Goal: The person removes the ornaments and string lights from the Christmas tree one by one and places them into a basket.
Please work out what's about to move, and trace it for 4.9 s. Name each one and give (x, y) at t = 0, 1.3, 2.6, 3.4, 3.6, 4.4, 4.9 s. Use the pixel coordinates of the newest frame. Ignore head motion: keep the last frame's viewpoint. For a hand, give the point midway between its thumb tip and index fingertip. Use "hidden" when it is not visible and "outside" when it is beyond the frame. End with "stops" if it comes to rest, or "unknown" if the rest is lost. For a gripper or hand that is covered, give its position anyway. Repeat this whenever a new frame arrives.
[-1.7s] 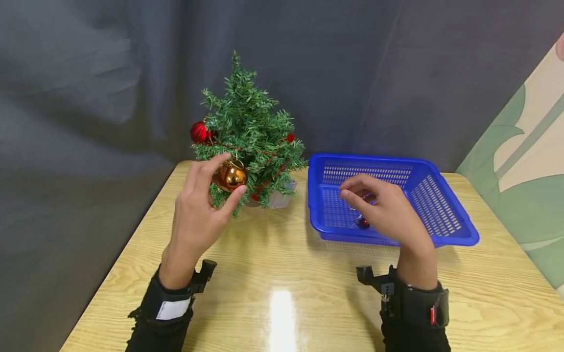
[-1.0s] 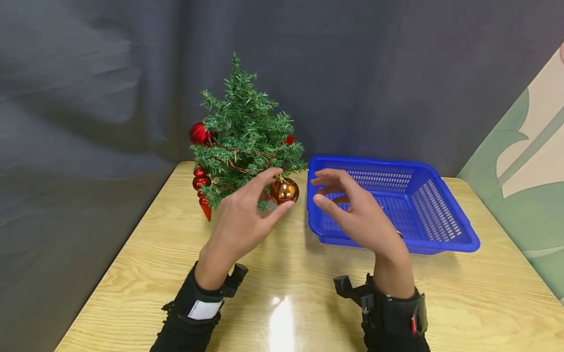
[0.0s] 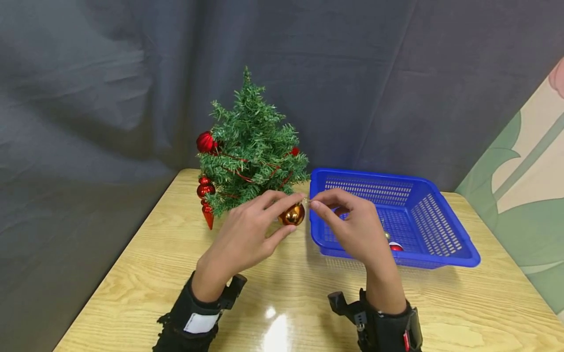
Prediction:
shiny gold ball ornament: (293, 212) (293, 212) (293, 221) (345, 216) (335, 215) (385, 224) (380, 228)
left hand: (306, 212) (305, 213) (307, 219) (302, 220) (292, 214) (236, 194) (219, 185)
right hand: (319, 205) (321, 207) (331, 198) (346, 193) (361, 190) (394, 203) (397, 206)

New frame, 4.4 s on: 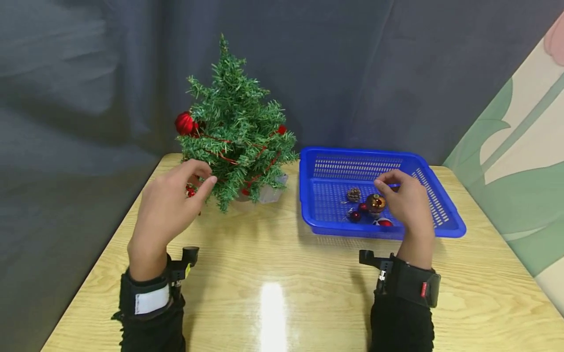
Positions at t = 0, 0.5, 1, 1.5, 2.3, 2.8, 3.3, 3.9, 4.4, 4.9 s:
shiny gold ball ornament: (375, 203) (370, 207) (366, 208) (367, 212) (360, 217) (358, 222) stops
long red finial ornament: (191, 191) (191, 191) (191, 185) (191, 183) (191, 183) (191, 183) (185, 180) (173, 171) stops
left hand: (220, 179) (201, 171) (194, 171) (192, 161) (194, 161) (196, 168) (190, 163) (176, 150) (169, 150) (169, 149)

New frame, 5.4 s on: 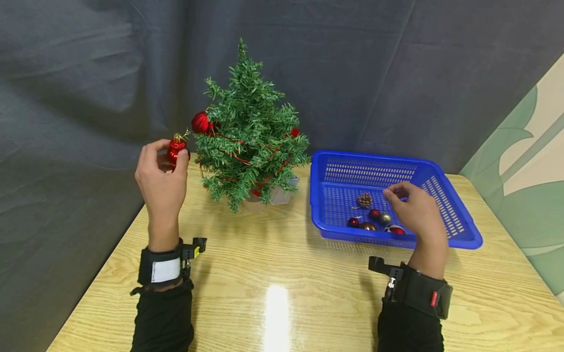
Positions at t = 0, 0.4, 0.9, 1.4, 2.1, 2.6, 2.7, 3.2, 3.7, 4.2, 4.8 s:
long red finial ornament: (178, 154) (173, 155) (187, 165) (198, 170) (223, 175) (235, 179) (239, 178) (263, 191) (272, 201) (281, 212) (280, 211)
left hand: (184, 147) (185, 144) (188, 142) (198, 147) (230, 160) (249, 167) (253, 171) (275, 181) (289, 192) (300, 206) (299, 204)
right hand: (392, 192) (392, 192) (390, 192) (387, 192) (380, 191) (367, 187) (365, 187) (335, 197) (310, 206) (303, 209) (316, 202)

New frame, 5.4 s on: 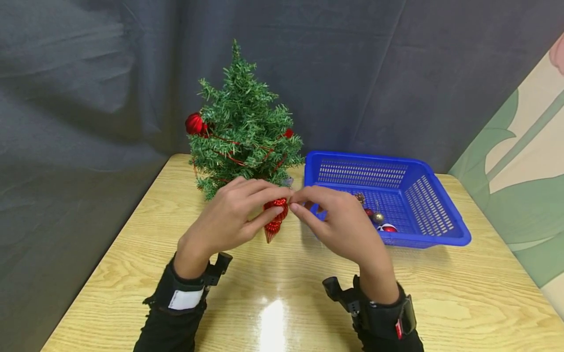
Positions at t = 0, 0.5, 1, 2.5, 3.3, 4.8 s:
long red finial ornament: (275, 216) (278, 219) (278, 226) (317, 193) (343, 181) (364, 199)
left hand: (293, 204) (291, 203) (289, 202) (261, 180) (259, 181) (253, 179)
right hand: (297, 208) (295, 204) (282, 211) (323, 187) (349, 174) (366, 196)

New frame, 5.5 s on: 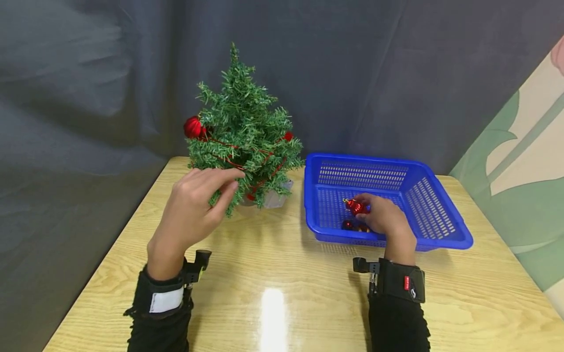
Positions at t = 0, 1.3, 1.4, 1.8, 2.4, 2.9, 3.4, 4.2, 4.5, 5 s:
long red finial ornament: (359, 208) (354, 217) (354, 217) (351, 219) (350, 220) (350, 233) stops
left hand: (246, 181) (235, 178) (236, 179) (232, 175) (197, 163) (182, 163) (185, 174) (204, 187) stops
right hand: (362, 207) (364, 215) (363, 214) (360, 212) (360, 210) (359, 207) (286, 221) (244, 217) (246, 217) (252, 217)

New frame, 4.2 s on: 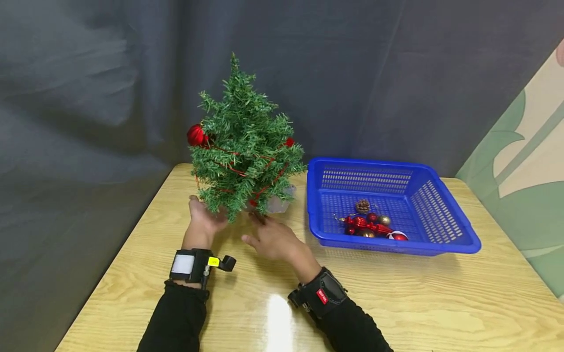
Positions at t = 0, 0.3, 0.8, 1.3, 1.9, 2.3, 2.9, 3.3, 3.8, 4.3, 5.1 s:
red ribbed ball ornament: (196, 135) (196, 135) (197, 143) (198, 142) (206, 148) (207, 149) (207, 149) (207, 148) (205, 146) (190, 140) (182, 128)
small green Christmas tree: (244, 144) (244, 143) (247, 144) (248, 143) (257, 141) (254, 143) stops
left hand: (207, 193) (208, 191) (204, 192) (216, 175) (208, 179) (198, 173) (193, 156) (206, 155) (204, 152) (189, 145) (181, 135)
right hand: (247, 222) (249, 222) (255, 222) (254, 222) (263, 235) (263, 228) (269, 225) (294, 217) stops

